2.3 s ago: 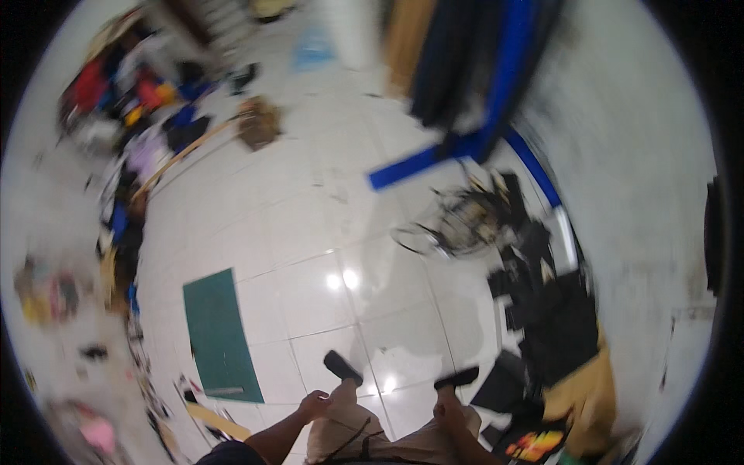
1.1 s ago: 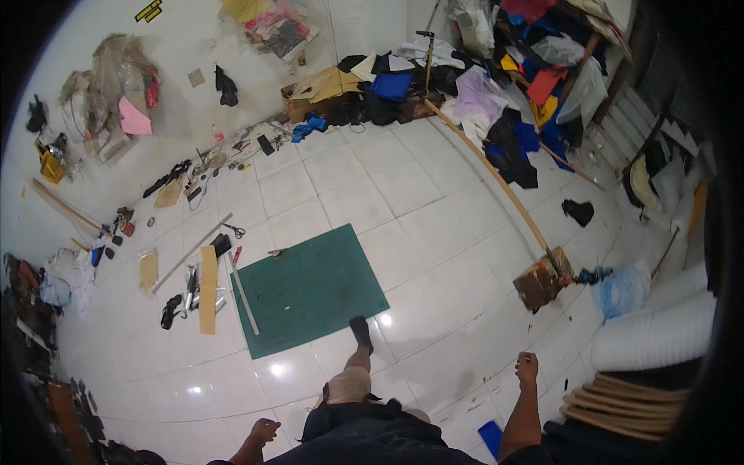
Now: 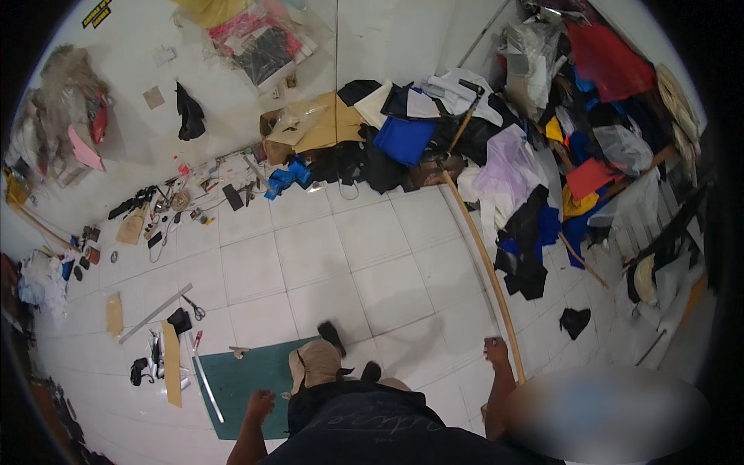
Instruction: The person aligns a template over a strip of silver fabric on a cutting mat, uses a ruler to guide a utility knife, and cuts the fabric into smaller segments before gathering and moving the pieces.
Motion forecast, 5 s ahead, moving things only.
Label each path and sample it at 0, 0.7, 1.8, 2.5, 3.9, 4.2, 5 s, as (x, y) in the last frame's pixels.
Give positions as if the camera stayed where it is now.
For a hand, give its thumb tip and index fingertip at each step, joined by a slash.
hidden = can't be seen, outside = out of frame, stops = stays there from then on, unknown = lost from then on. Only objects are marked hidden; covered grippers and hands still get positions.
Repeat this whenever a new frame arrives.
folded matte black cloth: hidden (368, 116) (370, 127) (367, 107) (381, 130) (383, 132) (396, 129)
left hand: (271, 394)/(270, 395) (301, 166)/(297, 171) (362, 136)/(360, 139) (355, 128)/(347, 130) (394, 146)/(390, 140) (393, 150)/(390, 147) (403, 146)/(397, 143)
right hand: (482, 340)/(482, 342) (376, 215)/(379, 215) (376, 177)/(379, 179) (376, 179)/(379, 181) (397, 132)/(400, 137) (398, 133)/(401, 138) (408, 125)/(417, 130)

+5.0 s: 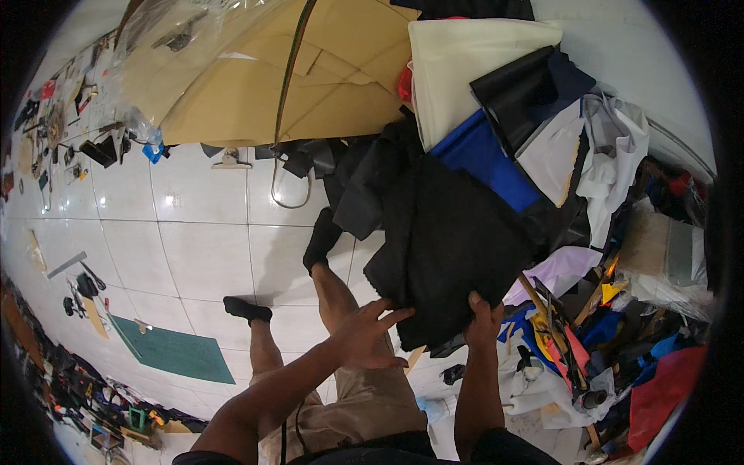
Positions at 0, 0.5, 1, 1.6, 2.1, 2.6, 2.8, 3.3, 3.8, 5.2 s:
folded matte black cloth: (448, 253) (390, 342) (310, 390) (230, 397) (230, 390) (410, 324) (495, 266) (636, 139) (613, 119) (613, 119)
folded glossy black sheet: (514, 99) (514, 99) (514, 99) (514, 99) (514, 99) (514, 99) (514, 99) (514, 99) (517, 81) (549, 124)
left hand: (399, 360)/(408, 308) (336, 290)/(341, 262) (231, 327)/(286, 326) (211, 412)/(229, 383) (195, 400)/(210, 372) (292, 336)/(300, 328) (296, 330)/(299, 323) (275, 359)/(272, 355) (278, 366)/(277, 362) (282, 353)/(280, 349)
right hand: (470, 293)/(481, 274) (407, 394)/(408, 362) (330, 433)/(327, 394) (281, 360)/(270, 351) (260, 403)/(250, 371) (400, 346)/(393, 308) (490, 276)/(487, 254) (605, 147)/(614, 143) (493, 98)/(511, 106) (561, 147)/(556, 137)

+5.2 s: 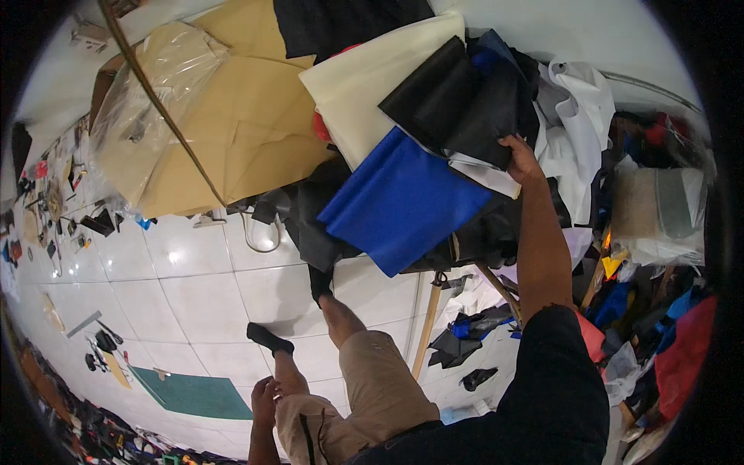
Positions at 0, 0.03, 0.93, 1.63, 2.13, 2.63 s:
rolled black fabric with silver backing: (421, 91) (421, 91) (423, 80) (369, 141) (288, 318) outside
folded glossy black sheet: (482, 116) (483, 115) (468, 123) (436, 92) (433, 101) (433, 101)
left hand: (271, 379)/(272, 376) (270, 375)/(271, 373) (437, 109)/(427, 101) (351, 177)/(343, 171) (294, 386)/(286, 376) outside
right hand: (500, 136)/(497, 126) (501, 137)/(498, 128) (485, 140)/(482, 128) (447, 114)/(460, 114) (275, 375)/(283, 344) outside

